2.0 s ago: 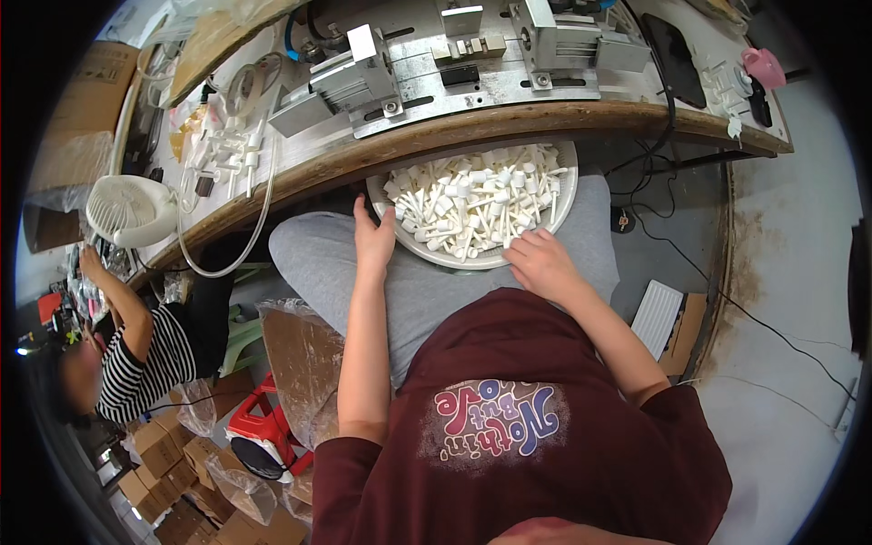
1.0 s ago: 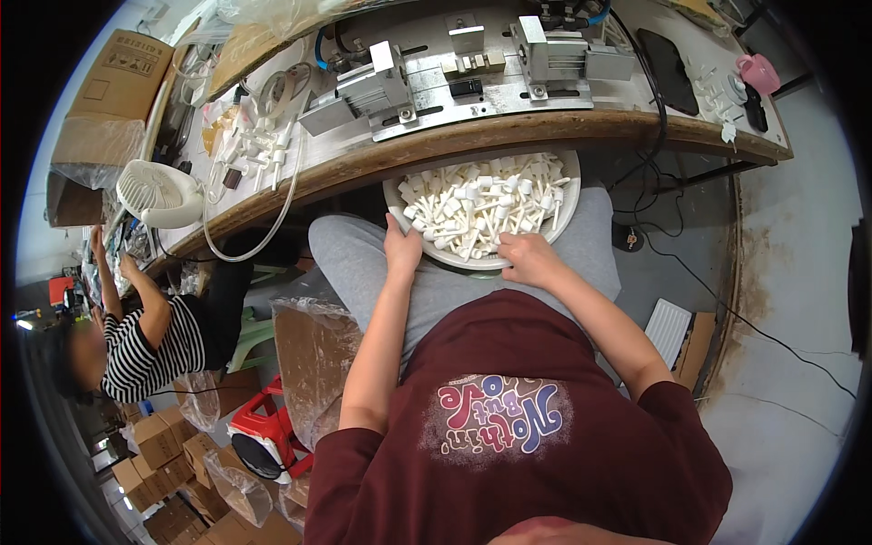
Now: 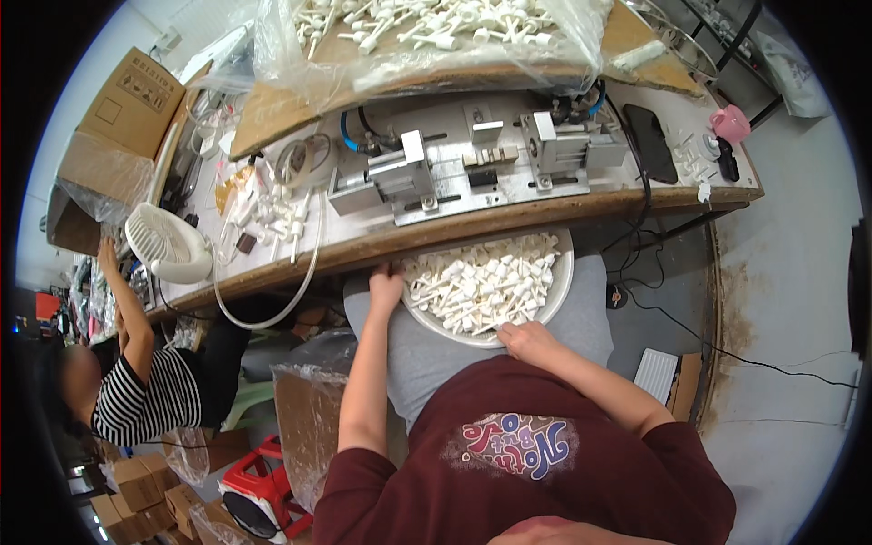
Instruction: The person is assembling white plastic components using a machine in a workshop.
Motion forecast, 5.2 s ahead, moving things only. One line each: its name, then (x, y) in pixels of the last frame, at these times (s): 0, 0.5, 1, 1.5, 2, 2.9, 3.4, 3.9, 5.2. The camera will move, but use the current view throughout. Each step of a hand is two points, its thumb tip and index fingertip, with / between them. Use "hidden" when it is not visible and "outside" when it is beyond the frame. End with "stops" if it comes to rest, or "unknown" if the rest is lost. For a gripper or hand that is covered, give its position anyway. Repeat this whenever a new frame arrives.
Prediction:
round basin of white plastic parts: (486, 283) (499, 260) stops
white plastic cap with stem: hidden hidden (445, 47) (482, 180) (481, 166) hidden hidden hidden hidden
white plastic cap with stem: hidden hidden (498, 45) (524, 56) (533, 126) (480, 165) (478, 160) hidden hidden
white plastic cap with stem: hidden hidden hidden hidden hidden hidden (415, 15) (441, 103) (480, 152)
handful of white stemmed caps: hidden hidden hidden hidden hidden hidden hidden (500, 12) (517, 191)
left hand: (400, 265)/(394, 254) (444, 175)/(460, 148) (454, 51)/(440, 44) (485, 215)/(486, 191) (487, 210)/(487, 190) (405, 27)/(411, 7) (404, 24)/(408, 15) (441, 136)/(436, 77) (534, 237)/(494, 147)
right hand: (508, 346)/(508, 342) (555, 102)/(548, 87) (495, 53)/(496, 39) (506, 87)/(523, 65) (533, 158)/(535, 127) (501, 212)/(499, 200) (495, 211)/(490, 194) (512, 20)/(497, 14) (509, 178)/(503, 193)

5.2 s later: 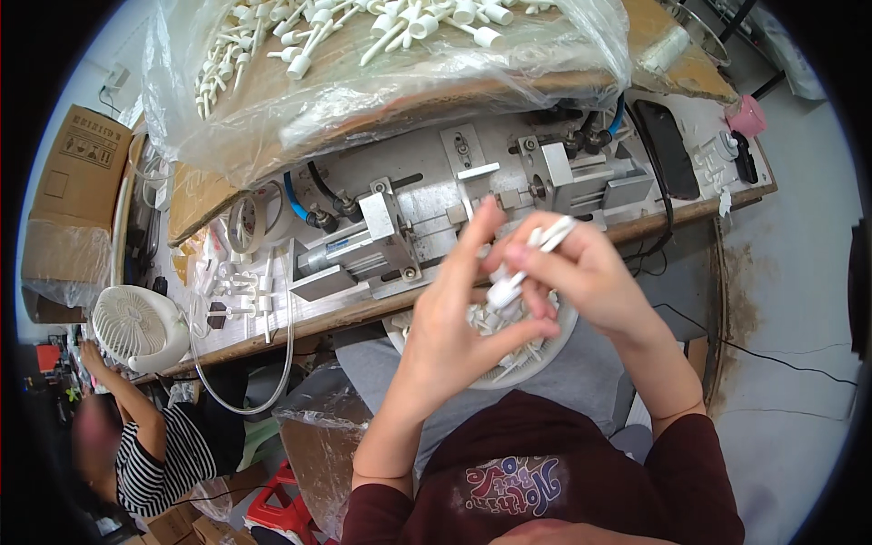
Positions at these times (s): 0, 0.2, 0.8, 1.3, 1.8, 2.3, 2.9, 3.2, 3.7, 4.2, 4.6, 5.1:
handful of white stemmed caps: (525, 266) (500, 270) (431, 284) (389, 300) (437, 298) (434, 305) (466, 249) (469, 208) (468, 200) hidden hidden hidden
white plastic cap with stem: hidden hidden (492, 262) (469, 211) (477, 244) hidden hidden hidden hidden hidden hidden hidden
white plastic cap with stem: hidden hidden hidden hidden (444, 304) (470, 208) hidden hidden hidden hidden hidden hidden
handful of white stemmed caps: hidden hidden hidden hidden hidden hidden hidden (433, 18) (502, 17) (437, 220) (456, 278) (444, 270)
left hand: (545, 320)/(490, 202) (503, 289)/(491, 218) (438, 286)/(464, 294) (402, 304)/(426, 298) (433, 301)/(466, 280) (462, 325)/(431, 256) (475, 287)/(467, 258) (489, 268)/(485, 246) (489, 271)/(483, 246) (422, 222)/(479, 192) (455, 263)/(478, 254) (459, 280)/(463, 277)
right hand: (513, 250)/(505, 266) (505, 293)/(486, 267) (500, 309)/(504, 282) (496, 273)/(493, 260) (484, 340)/(469, 321) (495, 275)/(494, 263) (444, 26)/outside (414, 41)/(431, 6) (499, 26)/outside (473, 277)/(452, 241) (501, 314)/(484, 285) (501, 308)/(489, 281)

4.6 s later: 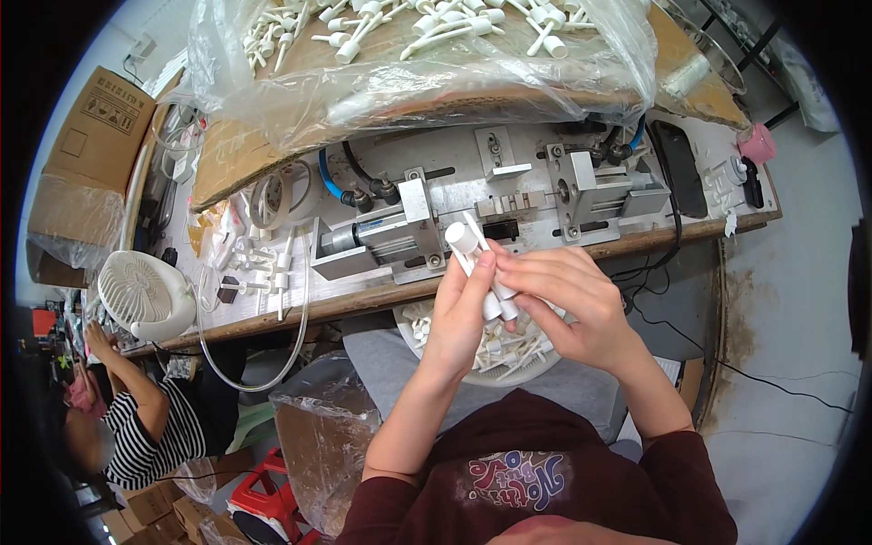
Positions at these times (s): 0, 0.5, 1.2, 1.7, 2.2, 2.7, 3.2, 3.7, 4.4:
handful of white stemmed caps: (480, 267) (467, 260) (443, 283) (480, 318) (416, 306) (431, 306) (402, 306) (425, 310) (426, 302)
white plastic cap with stem: (499, 293) (499, 279) (497, 202) (501, 228) hidden hidden hidden hidden hidden
white plastic cap with stem: hidden hidden hidden (521, 318) (500, 217) (499, 216) hidden hidden hidden
white plastic cap with stem: hidden hidden hidden hidden hidden hidden (510, 237) (496, 203) hidden
white plastic cap with stem: hidden hidden hidden hidden hidden hidden hidden (446, 308) (502, 233)
left hand: (479, 253)/(500, 248) (481, 270)/(484, 269) (441, 280)/(445, 267) (481, 319)/(494, 287) (410, 287)/(449, 275) (421, 276)/(432, 235) (414, 286)/(440, 257) (401, 285)/(442, 269) (450, 290)/(463, 250)
right hand: (520, 304)/(508, 274) (519, 300)/(512, 272) (523, 271)/(518, 252) (529, 343)/(514, 304) (523, 274)/(517, 255) (516, 279)/(503, 257) (526, 279)/(518, 253) (517, 267)/(510, 244) (521, 277)/(515, 251)

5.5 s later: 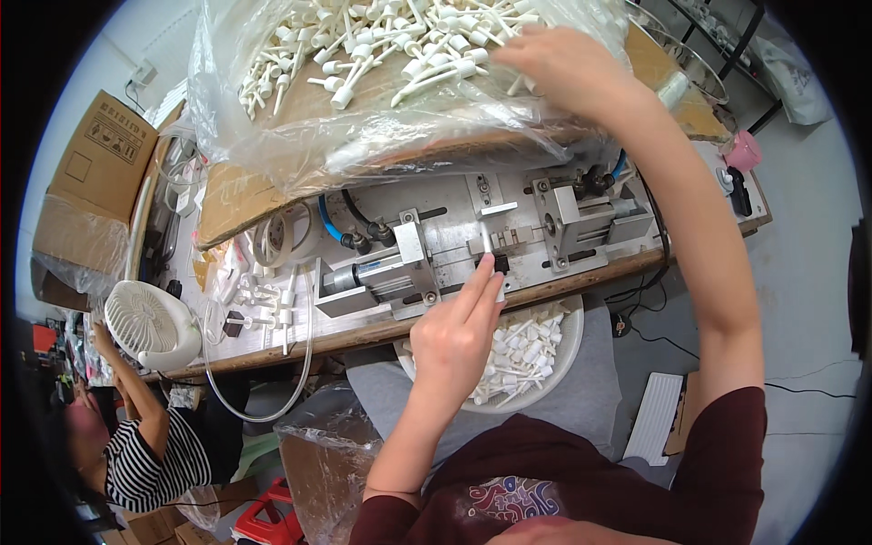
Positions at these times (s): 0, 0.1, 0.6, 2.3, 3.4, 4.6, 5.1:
white plastic cap with stem: hidden hidden (528, 70) (486, 232) hidden hidden hidden
handful of white stemmed caps: hidden hidden hidden (477, 35) (584, 301) (570, 318) (575, 321)
white plastic cap with stem: hidden hidden hidden hidden (567, 310) (486, 241) (492, 261)
white plastic cap with stem: hidden hidden hidden hidden (580, 271) (559, 307) (563, 312)
left hand: (496, 304)/(495, 282) (501, 299)/(499, 277) (503, 300)/(499, 273) (501, 300)/(499, 274) (500, 299)/(498, 274) (500, 298)/(497, 274) (524, 331)/(522, 299)
right hand: (538, 65)/(514, 56) (531, 76)/(512, 71) (515, 80)/(512, 68) (476, 77)/(476, 64) (556, 293)/(554, 321) (544, 301)/(519, 337) (552, 303)/(522, 319)

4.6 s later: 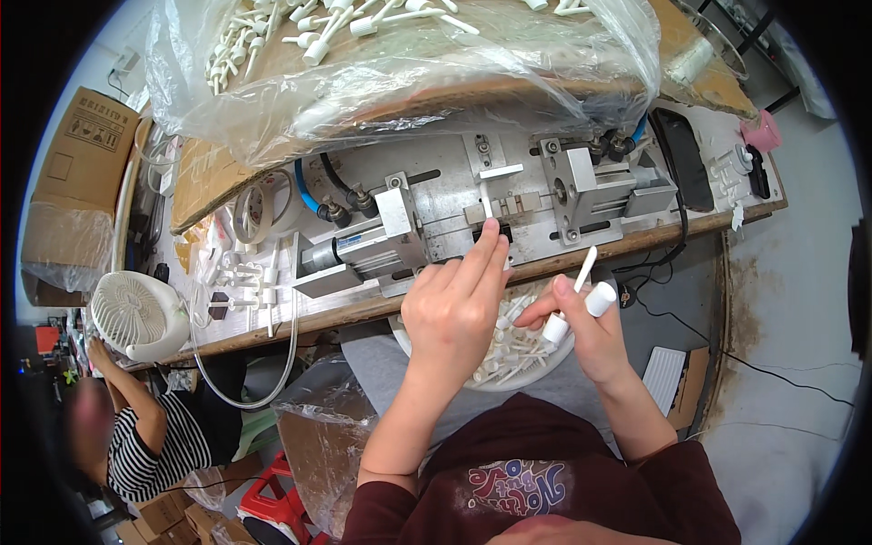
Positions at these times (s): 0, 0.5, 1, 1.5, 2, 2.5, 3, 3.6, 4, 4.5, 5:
handful of white stemmed caps: (582, 300) (587, 303) (605, 300) (617, 319) hidden hidden hidden hidden hidden hidden hidden
white plastic cap with stem: (488, 208) (494, 232) hidden hidden hidden hidden hidden hidden hidden hidden hidden
white plastic cap with stem: (574, 293) (576, 297) (510, 259) (488, 208) (492, 235) hidden hidden hidden hidden hidden hidden
white plastic cap with stem: hidden hidden hidden hidden (556, 322) (516, 273) (507, 261) (487, 208) (486, 199) hidden hidden
handful of white stemmed caps: hidden hidden hidden hidden hidden hidden (412, 18) (462, 25) (481, 19) (578, 48) (606, 280)
left hand: (502, 273)/(500, 247) (529, 312)/(528, 277) (512, 309)/(515, 275) (504, 273)/(504, 246) (555, 362)/(551, 317) (516, 321)/(521, 295) (506, 310)/(509, 282) (505, 277)/(503, 252) (504, 273)/(500, 247) (508, 274)/(492, 222) (502, 343)/(510, 285)
right hand: (553, 280)/(524, 318) (562, 282)/(527, 297) (539, 294)/(523, 288) (557, 300)/(548, 265) (553, 242)/(530, 182) (313, 62)/outside (414, 37)/(395, 27) (483, 45)/(462, 13) (493, 30)/(477, 7) (579, 70)/(526, 57) (608, 317)/(560, 298)

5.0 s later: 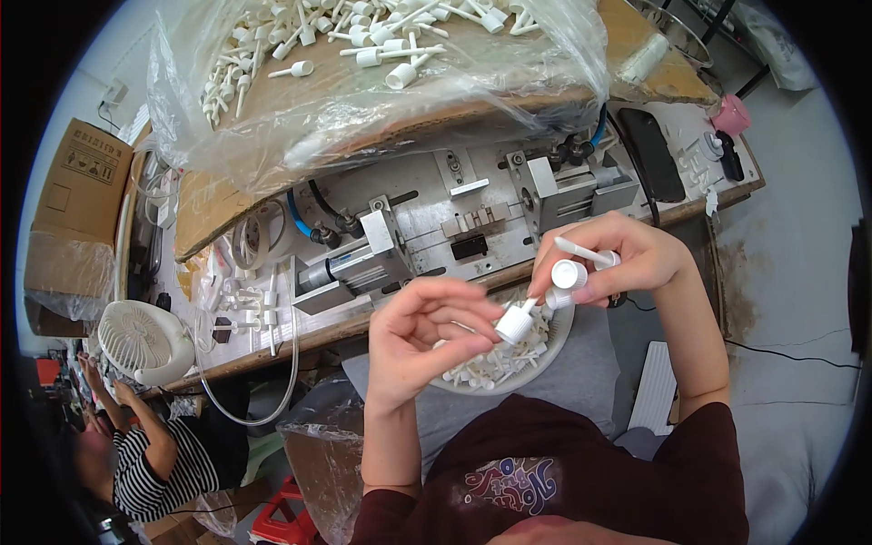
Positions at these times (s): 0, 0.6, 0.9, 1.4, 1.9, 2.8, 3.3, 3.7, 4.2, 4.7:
handful of white stemmed caps: (570, 272) (566, 229) (581, 236) (529, 330) (569, 268) (622, 268) (581, 276) (558, 287) (539, 309) (460, 219)
white plastic cap with stem: (518, 319) (465, 232) (463, 223) (470, 244) hidden hidden hidden hidden hidden hidden
white plastic cap with stem: hidden hidden hidden hidden hidden (468, 261) (459, 221) (460, 220) (468, 243) hidden
left hand: (481, 340)/(482, 286) (478, 287)/(473, 259) (479, 280)/(473, 253) (501, 321)/(514, 300) (493, 319)/(485, 300) (476, 297)/(469, 269) (485, 276)/(477, 256) (483, 277)/(478, 253) (523, 349)/(529, 313) (480, 278)/(476, 251)
right hand: (575, 306)/(530, 294) (564, 242)/(528, 217) (574, 251)/(545, 223) (535, 328)/(508, 284) (556, 270)/(545, 228) (577, 264)/(561, 237) (590, 268)/(553, 267) (555, 283)/(544, 268) (541, 285)/(527, 286) (552, 294)/(542, 292)

